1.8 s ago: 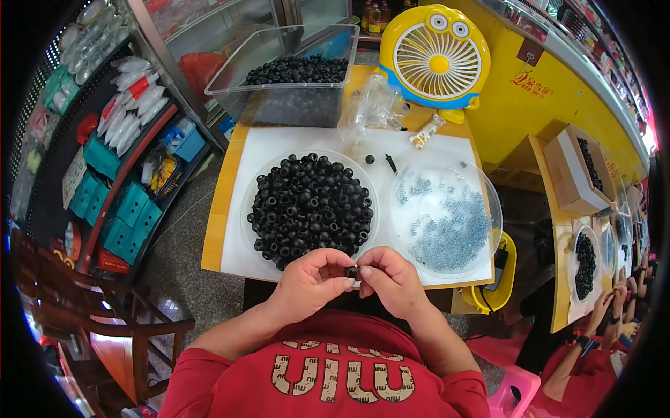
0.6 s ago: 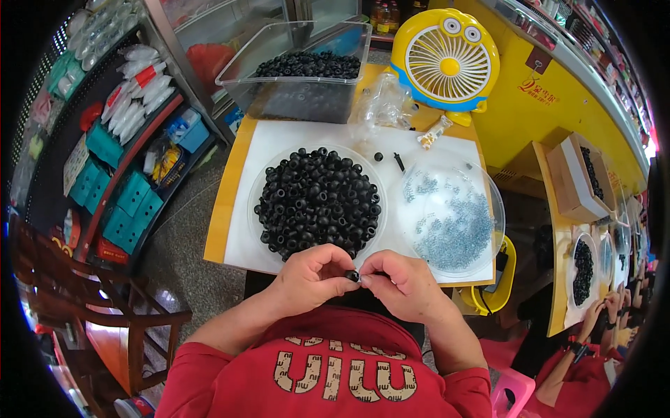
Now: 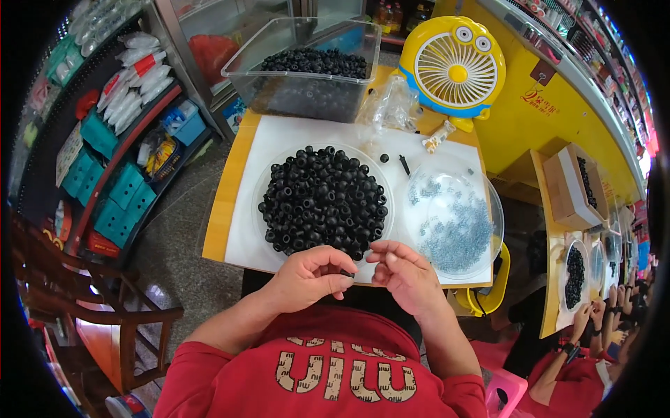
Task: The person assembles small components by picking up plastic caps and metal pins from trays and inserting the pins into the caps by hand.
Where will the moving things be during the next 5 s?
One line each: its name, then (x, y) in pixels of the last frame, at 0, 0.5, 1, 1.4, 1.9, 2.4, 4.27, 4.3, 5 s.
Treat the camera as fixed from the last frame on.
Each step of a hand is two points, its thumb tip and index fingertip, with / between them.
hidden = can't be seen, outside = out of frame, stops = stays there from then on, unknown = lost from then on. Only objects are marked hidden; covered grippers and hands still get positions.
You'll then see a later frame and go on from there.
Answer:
black round plastic cap: (347, 274) (356, 269) (361, 272) (360, 272) (360, 273) (360, 272) (371, 253) stops
small black plastic plunger: hidden (384, 264) (372, 267) (368, 270) (366, 272) (365, 272) hidden hidden (372, 253)
left hand: (350, 280)/(357, 268) (358, 274)/(364, 258) (358, 271)/(365, 259) (359, 273)/(363, 252) (359, 275)/(363, 252) (361, 273)/(366, 251) (368, 250)/(375, 249) (368, 249)/(375, 249) (367, 256)/(373, 254)
right hand: (394, 252)/(380, 246) (389, 265)/(385, 255) (382, 262)/(372, 260) (379, 262)/(370, 261) (375, 272)/(367, 263) (373, 271)/(368, 262) (373, 260)/(380, 241) stops

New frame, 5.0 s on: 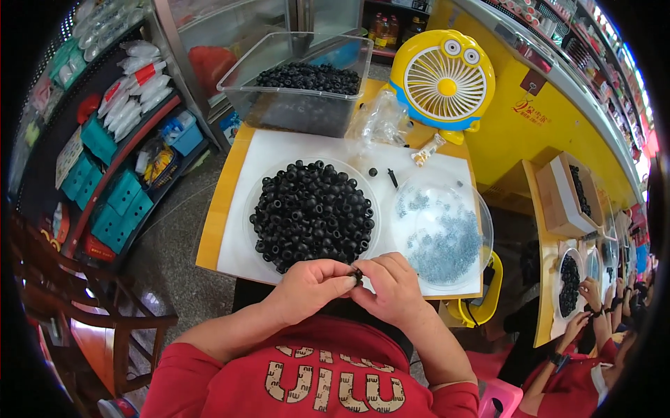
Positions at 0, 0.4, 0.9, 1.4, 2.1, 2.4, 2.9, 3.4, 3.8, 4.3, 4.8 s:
black round plastic cap: (355, 276) (352, 283) (344, 288) (353, 275) (365, 280) (371, 283) (361, 281) (365, 276) (374, 286) (336, 163) (301, 58)
small black plastic plunger: (359, 275) (357, 281) hidden hidden hidden hidden hidden hidden (379, 290) hidden hidden
left hand: (354, 278)/(361, 276) (352, 287)/(354, 280) (343, 286)/(352, 285) (349, 276)/(359, 273) (351, 278)/(359, 278) (368, 286)/(377, 274) (362, 287)/(370, 274) (360, 274)/(371, 268) (372, 290)/(381, 288) (373, 285)/(378, 289) (306, 57)/(307, 58)
right hand: (361, 280)/(363, 263) (355, 288)/(360, 271) (344, 296)/(357, 288) (362, 287)/(364, 264) (363, 278)/(361, 273) (384, 283)/(375, 270) (371, 280)/(364, 267) (365, 282)/(371, 253) (371, 290)/(382, 271) (367, 294)/(373, 275) (440, 255)/(442, 246)

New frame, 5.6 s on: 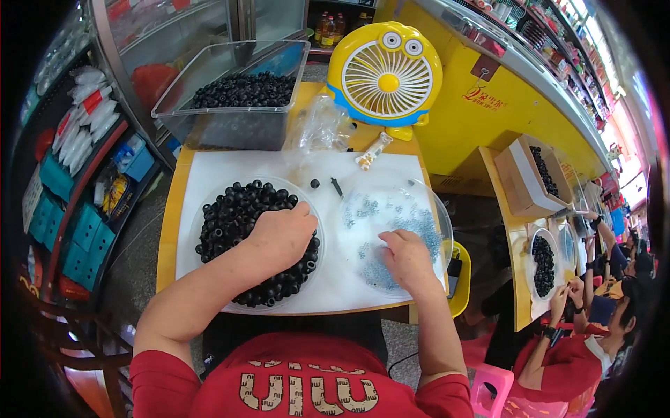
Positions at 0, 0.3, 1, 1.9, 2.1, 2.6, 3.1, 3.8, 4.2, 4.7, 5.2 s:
black round plastic cap: hidden hidden hidden (324, 278) (333, 279) (313, 289) (256, 310) (282, 278) (289, 292) (293, 304) (296, 307)
small metal spring pin: hidden hidden hidden (373, 256) (358, 269) (317, 288) hidden hidden hidden hidden hidden
small black plastic plunger: hidden hidden hidden hidden hidden hidden hidden (284, 265) (289, 278) (302, 293) (299, 299)
left hand: (308, 233)/(307, 226) (298, 235)/(298, 230) (316, 229)/(315, 220) (325, 281)/(331, 269) (335, 282)/(340, 269) (316, 290)/(321, 273) (251, 308)/(254, 302) (277, 278)/(281, 269) (283, 289)/(288, 282) (292, 305)/(294, 294) (296, 310)/(296, 289)
right hand: (392, 246)/(388, 238) (388, 240)/(385, 234) (388, 238)/(385, 230) (383, 254)/(381, 248) (367, 269)/(367, 262) (334, 296)/(326, 282) (289, 243)/(288, 234) (291, 262)/(286, 257) (300, 277)/(292, 273) (313, 289)/(310, 282) (309, 297)/(303, 291)

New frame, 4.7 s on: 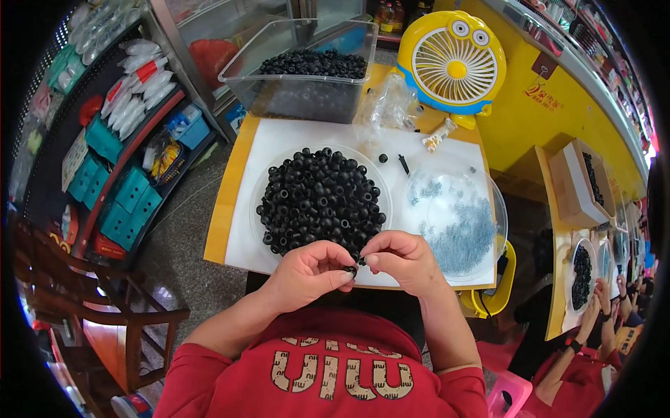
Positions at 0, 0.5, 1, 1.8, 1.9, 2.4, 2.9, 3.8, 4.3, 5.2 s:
black round plastic cap: (351, 271) (354, 273) (354, 276) (354, 280) (356, 280) (362, 270) (363, 288) hidden hidden hidden
left hand: (350, 270)/(353, 261) (353, 277)/(356, 255) (353, 280)/(356, 254) (355, 282)/(355, 253) (356, 280)/(356, 251) (359, 268)/(358, 246) (366, 290)/(376, 287) (341, 165)/(341, 180) (345, 195)/(340, 195) (359, 216)/(360, 212)
right hand: (374, 257)/(371, 250) (367, 265)/(363, 259) (369, 270)/(359, 262) (372, 274)/(362, 267) (368, 273)/(361, 269) (359, 279)/(365, 250) (362, 293)/(364, 270) (440, 246)/(448, 219) (427, 206)/(426, 206) (447, 207)/(447, 204)

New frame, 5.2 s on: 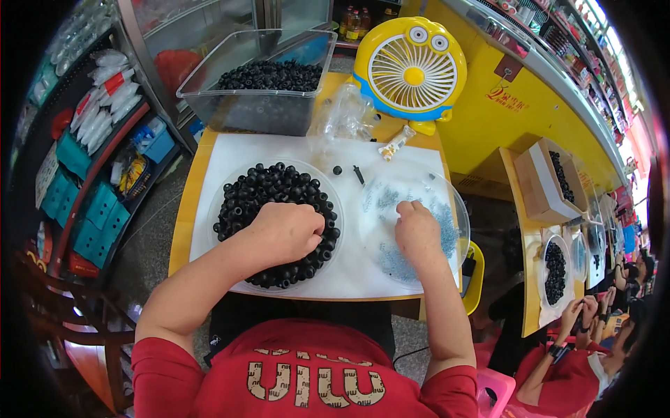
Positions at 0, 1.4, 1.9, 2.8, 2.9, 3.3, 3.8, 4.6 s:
black round plastic cap: hidden hidden (321, 245) (318, 255) (313, 257) (326, 262) (340, 269) (305, 266)
left hand: (313, 230)/(314, 226) (317, 245)/(324, 239) (323, 244)/(323, 229) (323, 252)/(325, 240) (323, 252)/(325, 245) (343, 259)/(348, 255) (338, 255)/(346, 254) (305, 265)/(312, 254)
right hand: (406, 216)/(406, 213) (390, 217)/(386, 213) (347, 265)/(348, 254) (343, 266)/(346, 261) (340, 268)/(342, 263) (359, 266)/(355, 257) (356, 264)/(354, 255) (416, 223)/(415, 216)

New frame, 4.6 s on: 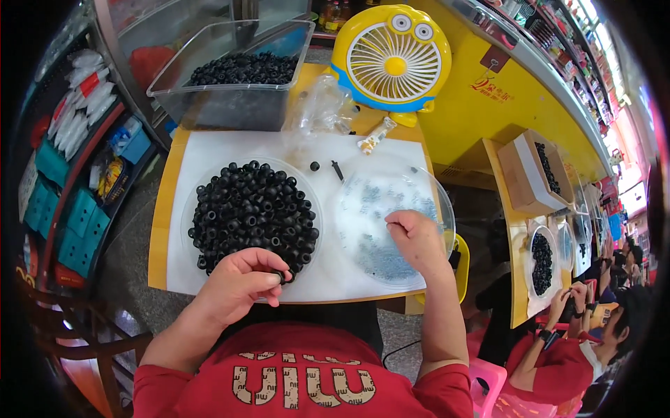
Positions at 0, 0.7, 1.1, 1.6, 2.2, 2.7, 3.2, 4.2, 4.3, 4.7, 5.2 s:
black round plastic cap: (278, 277) (295, 279) (303, 275) (298, 279) (327, 307) (303, 300) (305, 299) (279, 314) (278, 315) (271, 292) (300, 304)
small black plastic plunger: hidden hidden hidden hidden hidden hidden hidden hidden hidden (301, 254) (307, 296)
left hand: (278, 277)/(285, 264) (295, 279)/(299, 268) (304, 271)/(306, 264) (301, 275)/(304, 263) (326, 314)/(329, 290) (304, 305)/(304, 280) (307, 302)/(308, 281) (278, 312)/(282, 307) (278, 313)/(281, 308) (274, 294)/(279, 282) (300, 310)/(296, 278)
right hand: (395, 224)/(394, 216) (346, 246)/(344, 239) (326, 275)/(320, 267) (333, 293)/(326, 287) (356, 299)/(352, 290) (322, 299)/(318, 288) (318, 296)/(318, 287) (278, 255)/(280, 245) (281, 248)/(283, 238) (307, 249)/(302, 242) (319, 292)/(311, 288)

